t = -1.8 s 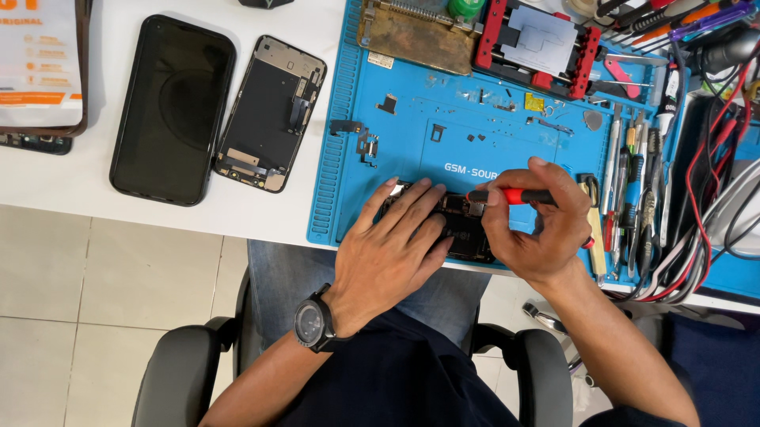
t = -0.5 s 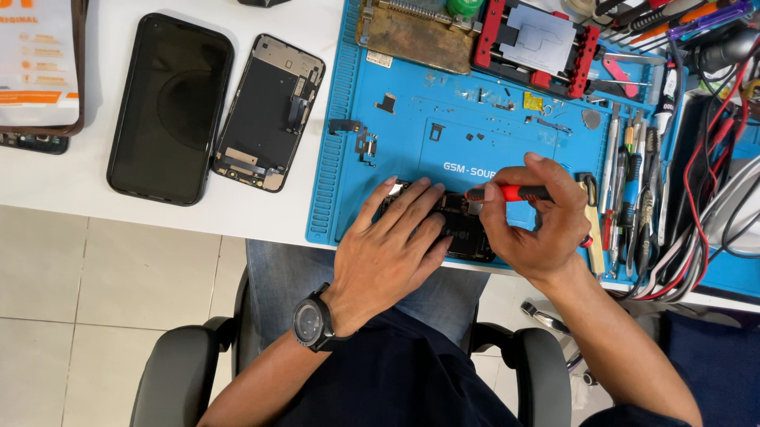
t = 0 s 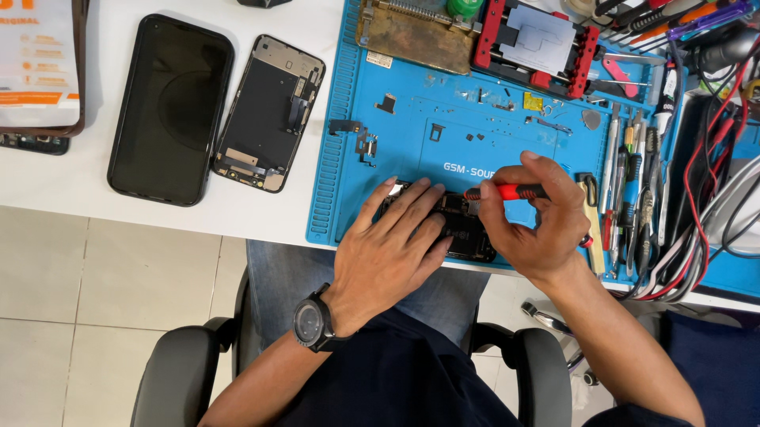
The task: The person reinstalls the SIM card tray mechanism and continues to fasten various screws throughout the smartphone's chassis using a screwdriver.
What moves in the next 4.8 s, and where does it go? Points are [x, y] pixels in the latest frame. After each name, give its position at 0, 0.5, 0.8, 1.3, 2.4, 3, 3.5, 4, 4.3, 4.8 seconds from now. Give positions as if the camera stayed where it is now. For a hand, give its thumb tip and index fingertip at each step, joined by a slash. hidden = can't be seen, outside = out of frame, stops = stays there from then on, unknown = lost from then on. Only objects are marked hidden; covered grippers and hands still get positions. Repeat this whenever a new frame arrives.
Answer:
red and black screwdriver: [508, 191] [504, 190] [504, 191] [504, 189] [502, 189] [501, 190] [499, 190] [495, 194] [489, 197] [480, 198]
right hand: [489, 184]/[530, 154] [477, 182]/[521, 154] [475, 186]/[520, 151] [488, 185]/[521, 148] [485, 186]/[518, 148] [484, 185]/[518, 148] [477, 189]/[509, 155] [475, 202]/[496, 163] [475, 202]/[490, 166] [481, 207]/[495, 188]

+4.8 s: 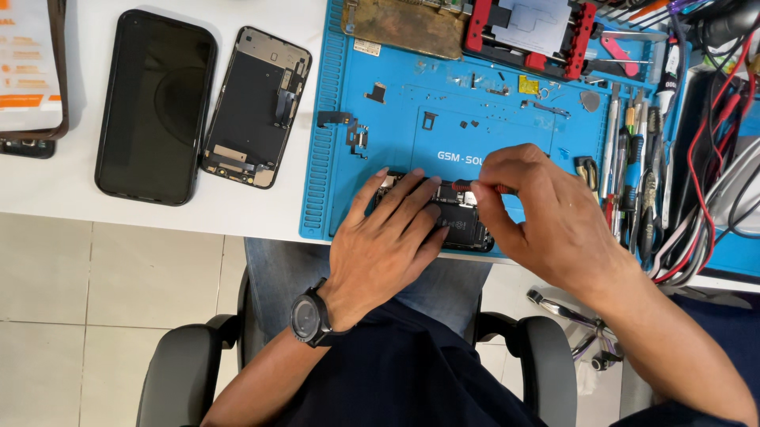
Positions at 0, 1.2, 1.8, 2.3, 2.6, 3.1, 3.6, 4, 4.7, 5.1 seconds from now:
left hand: [445, 225]/[435, 212] [434, 212]/[428, 190] stops
right hand: [475, 195]/[488, 174] [468, 189]/[466, 162] [464, 191]/[458, 163] [479, 192]/[458, 159] [487, 200]/[454, 175] [474, 200]/[436, 168] [457, 187]/[444, 159] [473, 187]/[452, 152] [460, 198]/[437, 165] [475, 203]/[440, 164]

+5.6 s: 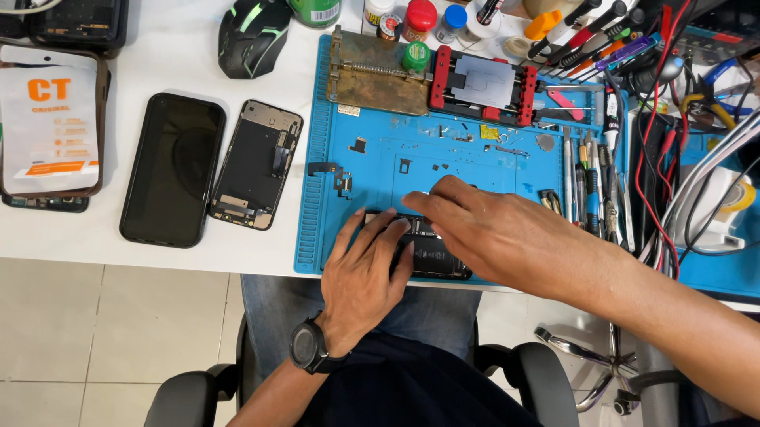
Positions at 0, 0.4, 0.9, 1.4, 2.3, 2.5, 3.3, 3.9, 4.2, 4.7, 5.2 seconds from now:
red and black screwdriver: hidden hidden [433, 218] [434, 218] [435, 219] [487, 202] [585, 279] [580, 305] [578, 303] [569, 285] [512, 255]
left hand: [410, 242]/[404, 225] [408, 242]/[405, 225] [408, 243]/[405, 226] [410, 243]/[405, 226] [410, 243]/[405, 226] [414, 252]/[411, 232] [452, 278]/[433, 226] [471, 328]/[467, 283] [477, 320]/[467, 275] [453, 292]/[443, 235] [418, 275]/[431, 192]
right hand: [442, 231]/[408, 201] [436, 231]/[410, 204] [437, 227]/[401, 194] [429, 219]/[411, 194] [434, 226]/[403, 186] [473, 216]/[481, 158] [607, 277]/[633, 273] [607, 304]/[628, 301] [604, 300]/[626, 295] [574, 291]/[590, 284] [515, 266]/[517, 256]

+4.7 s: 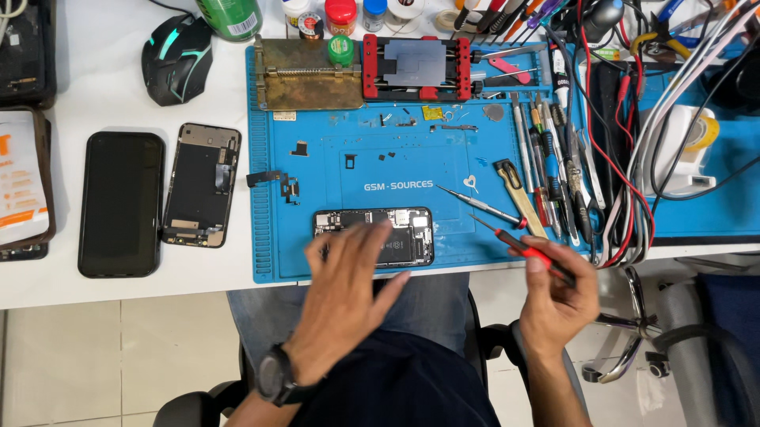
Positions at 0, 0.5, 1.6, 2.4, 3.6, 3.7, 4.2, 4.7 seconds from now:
red and black screwdriver: [533, 254] [473, 232] [476, 235] [476, 235] [476, 235] [476, 235] [485, 231] [464, 218]
opened smartphone chassis: [375, 238] [373, 237] [362, 230] [363, 247] [361, 229] stops
silver screwdriver with red cap: [483, 206] [483, 206] [478, 204] [518, 206] [491, 198] [484, 214] stops
left hand: [410, 279]/[388, 224] [377, 268]/[363, 184] [343, 267]/[320, 188] [354, 291]/[320, 222] [341, 267]/[317, 202] [341, 267]/[317, 201] [401, 275]/[381, 235] [422, 271]/[404, 231]
right hand: [534, 260]/[550, 249] [473, 244]/[472, 233] [498, 218]/[500, 208] [549, 218]/[557, 216] [522, 222]/[510, 219] [529, 224]/[512, 217] [483, 238]/[489, 228] [475, 219]/[471, 211]

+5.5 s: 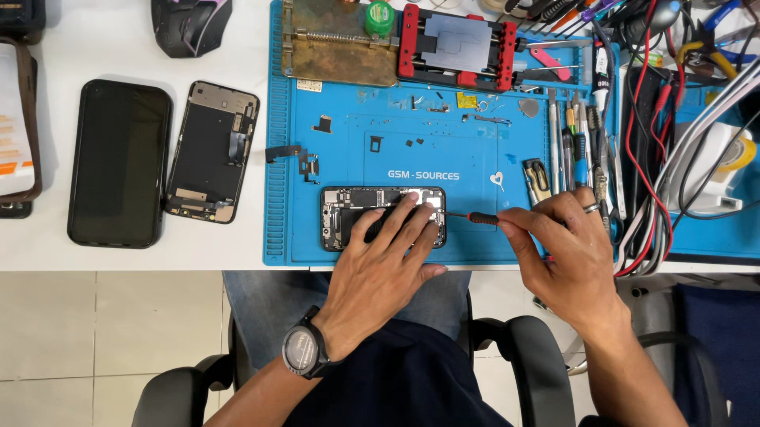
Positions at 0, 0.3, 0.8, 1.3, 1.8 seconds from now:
red and black screwdriver: [500, 221] [499, 219] [493, 218] [471, 211] hidden
right hand: [507, 222]/[503, 214] [505, 219]/[504, 211] [501, 222]/[498, 213] [486, 214]/[473, 207] [455, 216]/[454, 199]

